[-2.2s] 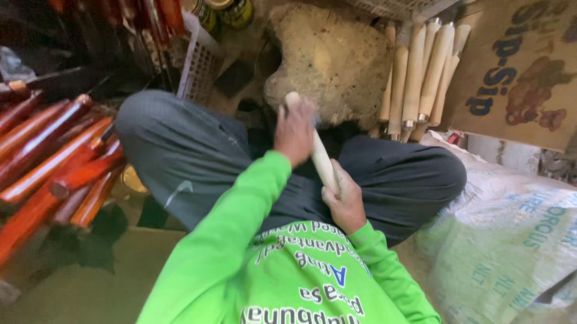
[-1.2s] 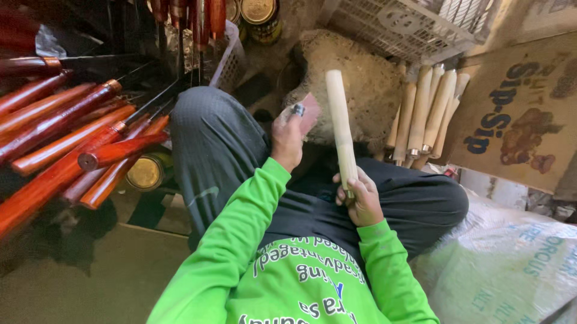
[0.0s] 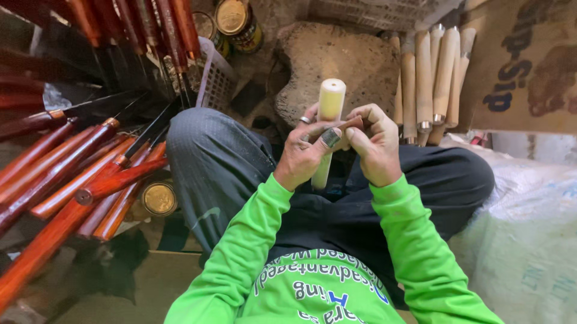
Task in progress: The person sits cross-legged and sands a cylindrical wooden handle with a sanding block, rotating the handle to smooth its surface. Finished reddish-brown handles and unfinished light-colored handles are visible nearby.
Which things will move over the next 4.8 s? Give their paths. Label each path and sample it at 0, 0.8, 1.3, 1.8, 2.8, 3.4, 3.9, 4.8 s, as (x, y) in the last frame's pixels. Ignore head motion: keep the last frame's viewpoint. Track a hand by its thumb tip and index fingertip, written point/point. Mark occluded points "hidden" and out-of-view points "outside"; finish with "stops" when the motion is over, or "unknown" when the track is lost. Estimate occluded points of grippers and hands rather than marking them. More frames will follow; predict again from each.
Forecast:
pale wooden handle with metal ferrule: (325, 140) (303, 100) (285, 142) (286, 153) (284, 158) (283, 158) (285, 155) (287, 161)
small reddish-brown sandpaper piece: (347, 127) (340, 115) (301, 137) hidden hidden hidden hidden hidden
left hand: (336, 134)/(343, 125) (296, 90)/(300, 77) (280, 157)/(272, 128) (277, 182)/(271, 162) (281, 189)/(275, 169) (280, 190)/(265, 161) (280, 198)/(269, 159) (283, 202)/(278, 166)
right hand: (348, 128)/(349, 118) (340, 111)/(345, 109) (295, 148)/(304, 109) (290, 170)/(290, 144) (292, 145)/(288, 121) (291, 142)/(287, 116) (287, 160)/(282, 134) (286, 168)/(279, 134)

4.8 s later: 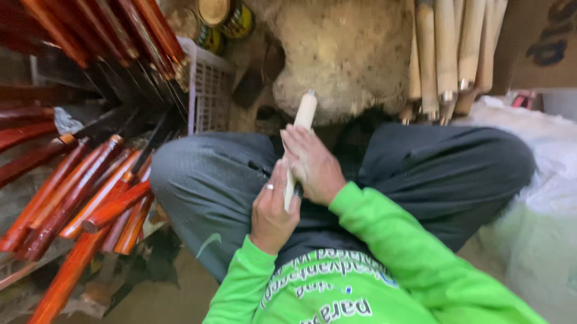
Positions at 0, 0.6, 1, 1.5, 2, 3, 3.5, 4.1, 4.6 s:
left hand: (295, 195)/(283, 160) (295, 190)/(281, 158) (295, 192)/(285, 159) (296, 190)/(282, 157) (278, 176)/(270, 153) (273, 173)/(270, 157) (282, 174)/(278, 157) (281, 176)/(279, 162) (277, 175)/(278, 160)
right hand: (295, 158)/(283, 122) (299, 124)/(293, 98) (300, 125)/(293, 99) (300, 118)/(296, 93) (281, 167)/(277, 130) (290, 121)/(284, 95) (297, 114)/(289, 86) (288, 160)/(283, 123) (294, 148)/(283, 122)

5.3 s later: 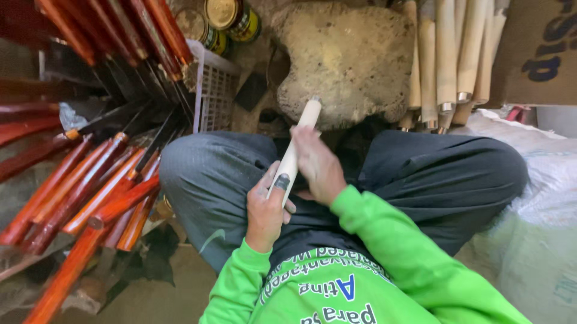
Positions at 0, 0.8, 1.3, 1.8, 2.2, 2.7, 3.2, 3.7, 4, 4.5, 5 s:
left hand: (284, 178)/(282, 163) (273, 173)/(280, 160) (281, 172)/(290, 159) (286, 176)/(290, 161) (281, 178)/(282, 165) (282, 178)/(285, 165) (282, 178)/(287, 164) (285, 181)/(284, 168) (283, 181)/(284, 168) (279, 178)/(285, 165) (275, 177)/(285, 166)
right hand: (298, 147)/(292, 120) (294, 141)/(286, 117) (300, 103)/(298, 72) (291, 176)/(285, 136) (297, 138)/(288, 110) (296, 178)/(284, 144) (299, 179)/(285, 139) (296, 151)/(286, 123) (296, 157)/(284, 130) (287, 168)/(279, 137) (292, 151)/(285, 126)

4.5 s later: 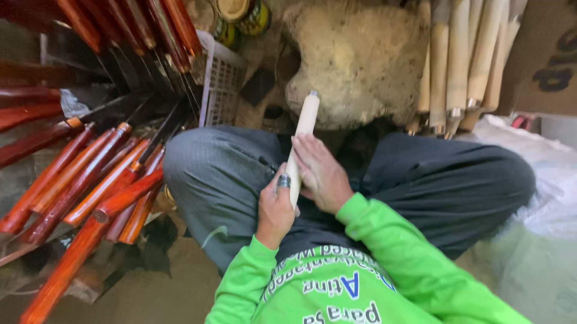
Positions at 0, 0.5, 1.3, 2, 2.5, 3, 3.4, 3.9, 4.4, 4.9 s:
left hand: (284, 177)/(290, 163) (281, 175)/(290, 164) (277, 171)/(292, 160) (290, 178)/(280, 162) (286, 175)/(286, 160) (283, 176)/(287, 162) (282, 177)/(288, 166) (278, 176)/(289, 164) (276, 176)/(289, 164) (273, 172)/(290, 167)
right hand: (293, 167)/(287, 136) (299, 150)/(293, 124) (293, 166)/(284, 140) (291, 134)/(282, 112) (300, 96)/(295, 64) (304, 123)/(302, 103) (305, 130)/(295, 105) (304, 118)/(302, 91) (304, 125)/(301, 99) (298, 146)/(292, 118)

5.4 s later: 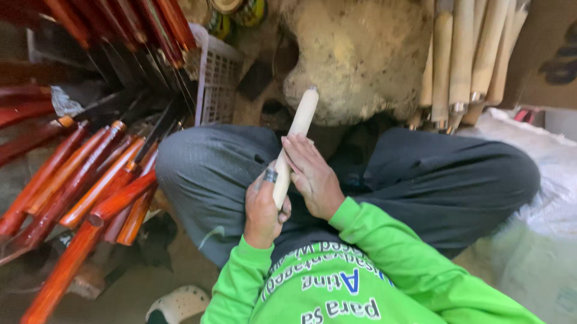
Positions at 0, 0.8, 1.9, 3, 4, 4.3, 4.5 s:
left hand: (271, 168)/(287, 158) (276, 172)/(287, 159) (278, 172)/(287, 158) (298, 184)/(275, 157) (296, 188)/(276, 158) (297, 184)/(275, 155) (294, 183)/(280, 156)
right hand: (293, 161)/(286, 128) (299, 140)/(290, 115) (303, 119)/(299, 91) (289, 150)/(281, 114) (299, 119)/(293, 91) (295, 127)/(288, 103) (291, 133)/(282, 104)

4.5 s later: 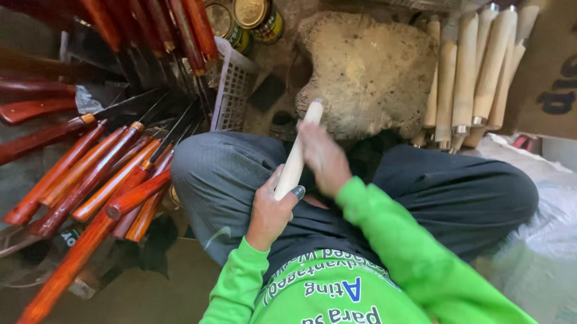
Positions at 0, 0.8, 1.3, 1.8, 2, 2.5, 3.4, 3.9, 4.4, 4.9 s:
left hand: (301, 192)/(288, 165) (290, 182)/(301, 180) (285, 183)/(294, 172) (284, 180)/(295, 176) (286, 177)/(300, 180) (306, 193)/(284, 163) (300, 197)/(285, 166) (300, 198)/(283, 166) (301, 200)/(286, 165) (300, 198)/(287, 162)
right hand: (301, 144)/(294, 116) (300, 161)/(292, 123) (310, 127)/(306, 102) (308, 127)/(300, 112) (303, 136)/(294, 112) (298, 151)/(289, 124) (301, 153)/(293, 133) (302, 149)/(297, 127) (307, 134)/(305, 110) (304, 136)/(301, 121)

